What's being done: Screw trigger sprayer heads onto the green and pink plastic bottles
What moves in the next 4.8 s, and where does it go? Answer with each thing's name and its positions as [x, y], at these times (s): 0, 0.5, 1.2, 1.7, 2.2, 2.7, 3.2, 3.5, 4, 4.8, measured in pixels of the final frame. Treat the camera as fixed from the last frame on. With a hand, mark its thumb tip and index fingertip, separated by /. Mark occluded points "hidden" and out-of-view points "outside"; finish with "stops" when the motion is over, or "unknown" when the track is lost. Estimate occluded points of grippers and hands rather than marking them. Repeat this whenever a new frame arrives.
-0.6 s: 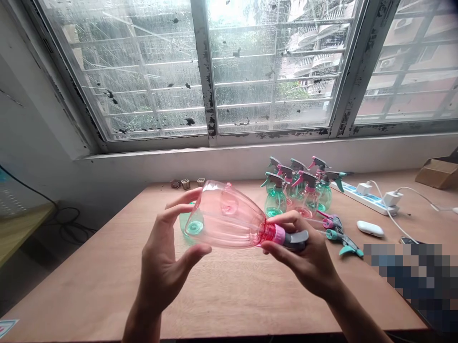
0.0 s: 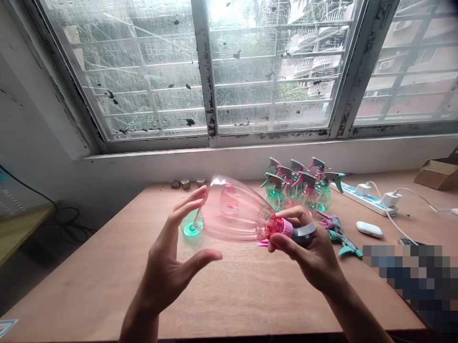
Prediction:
gray and pink trigger sprayer head: [299, 233] [297, 232] [296, 232] [291, 236] [287, 240] [288, 237] [297, 230] [295, 236] [298, 235] [295, 243]
left hand: [219, 248]/[202, 204] [218, 233]/[207, 196] [217, 234]/[204, 200] [213, 231]/[202, 198] [211, 230]/[202, 201] [212, 230]/[205, 196] [217, 234]/[207, 199] [216, 227]/[208, 201] [222, 240]/[209, 200] [211, 230]/[206, 203]

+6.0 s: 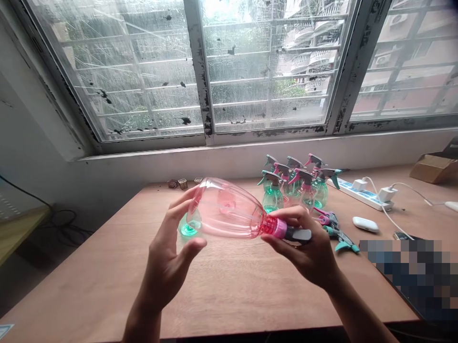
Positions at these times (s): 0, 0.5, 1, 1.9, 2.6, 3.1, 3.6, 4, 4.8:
left hand: [204, 235]/[199, 200] [211, 231]/[202, 199] [210, 232]/[201, 199] [215, 233]/[205, 198] [218, 238]/[204, 197] [212, 235]/[201, 199] [210, 230]/[202, 199] [213, 235]/[201, 196] [216, 229]/[203, 193]

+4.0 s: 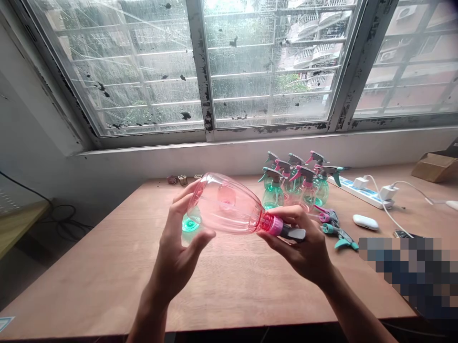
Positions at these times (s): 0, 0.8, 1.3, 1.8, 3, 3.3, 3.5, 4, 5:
gray and pink trigger sprayer head: [289, 231] [287, 229] [292, 233] [297, 236] [299, 234] [300, 231] [288, 233] [288, 233] [294, 229]
left hand: [213, 231]/[201, 192] [216, 225]/[203, 188] [214, 242]/[197, 205] [212, 247]/[197, 194] [201, 228]/[194, 196] [208, 237]/[198, 198] [203, 223]/[199, 198] [205, 232]/[198, 196] [209, 229]/[202, 195]

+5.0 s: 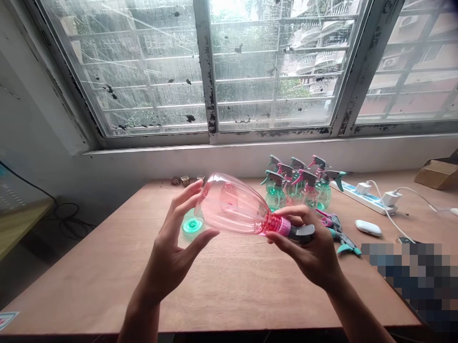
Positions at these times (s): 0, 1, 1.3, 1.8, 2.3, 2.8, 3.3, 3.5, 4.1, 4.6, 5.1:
pink plastic bottle: [233, 204] [232, 207] [229, 210] [233, 209] [234, 207] [230, 213] [235, 210] [234, 213] [234, 215] [239, 212] [237, 210]
gray and pink trigger sprayer head: [298, 232] [296, 236] [288, 241] [294, 239] [298, 237] [292, 240] [302, 236] [300, 238] [302, 239] [313, 234] [307, 235]
left hand: [214, 229]/[209, 196] [222, 234]/[209, 196] [211, 225]/[208, 202] [221, 237]/[209, 199] [216, 230]/[210, 198] [212, 228]/[207, 204] [220, 241]/[206, 198] [215, 241]/[204, 200] [220, 247]/[206, 202] [218, 235]/[209, 202] [217, 235]/[208, 202]
right hand: [266, 235]/[277, 223] [267, 237]/[275, 224] [266, 239]/[268, 230] [269, 238]/[274, 225] [270, 237]/[278, 224] [269, 239]/[273, 228] [272, 237]/[280, 223] [271, 238]/[278, 226] [272, 240]/[279, 226] [277, 238]/[285, 223] [273, 240]/[282, 225]

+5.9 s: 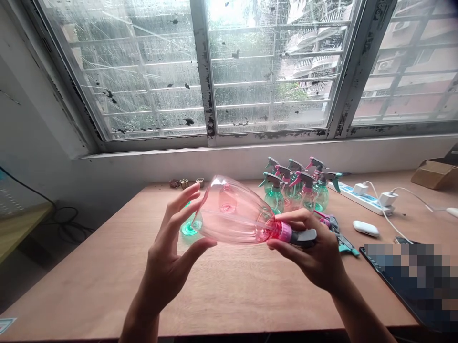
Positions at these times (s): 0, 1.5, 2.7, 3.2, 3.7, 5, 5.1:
gray and pink trigger sprayer head: [299, 236] [296, 229] [305, 229] [300, 234] stops
left hand: [212, 238]/[204, 202] [218, 238]/[208, 205] [209, 235]/[210, 216] [213, 241]/[207, 213] [211, 245]/[205, 213] [213, 241]/[209, 211] [213, 238]/[209, 209]
right hand: [267, 240]/[277, 228] [274, 223]/[274, 223] [278, 226]/[277, 227] [275, 229]/[272, 233] [274, 227]/[271, 232] [272, 236]/[273, 234] [276, 230]/[275, 235]

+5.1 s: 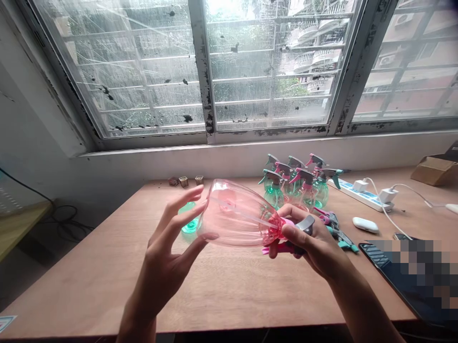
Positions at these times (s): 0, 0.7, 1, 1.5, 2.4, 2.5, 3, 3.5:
pink plastic bottle: [235, 214] [236, 215] [232, 214] [229, 215] [223, 243] [228, 244] [219, 256] [185, 238]
gray and pink trigger sprayer head: [300, 230] [303, 229] [302, 232] [290, 246] [290, 257] [298, 246] [281, 244] [260, 272]
left hand: [212, 235]/[208, 206] [220, 250]/[207, 207] [215, 238]/[205, 209] [210, 235]/[207, 201] [196, 231]/[209, 203] [207, 239]/[211, 207] [213, 269]/[208, 226] [143, 202]/[176, 200]
right hand: [276, 227]/[275, 231] [276, 231]/[279, 229] [272, 232]/[275, 230] [260, 247]/[270, 235] [261, 263]/[261, 247] [273, 236]/[271, 239] [265, 230]/[256, 234] [260, 289]/[250, 255]

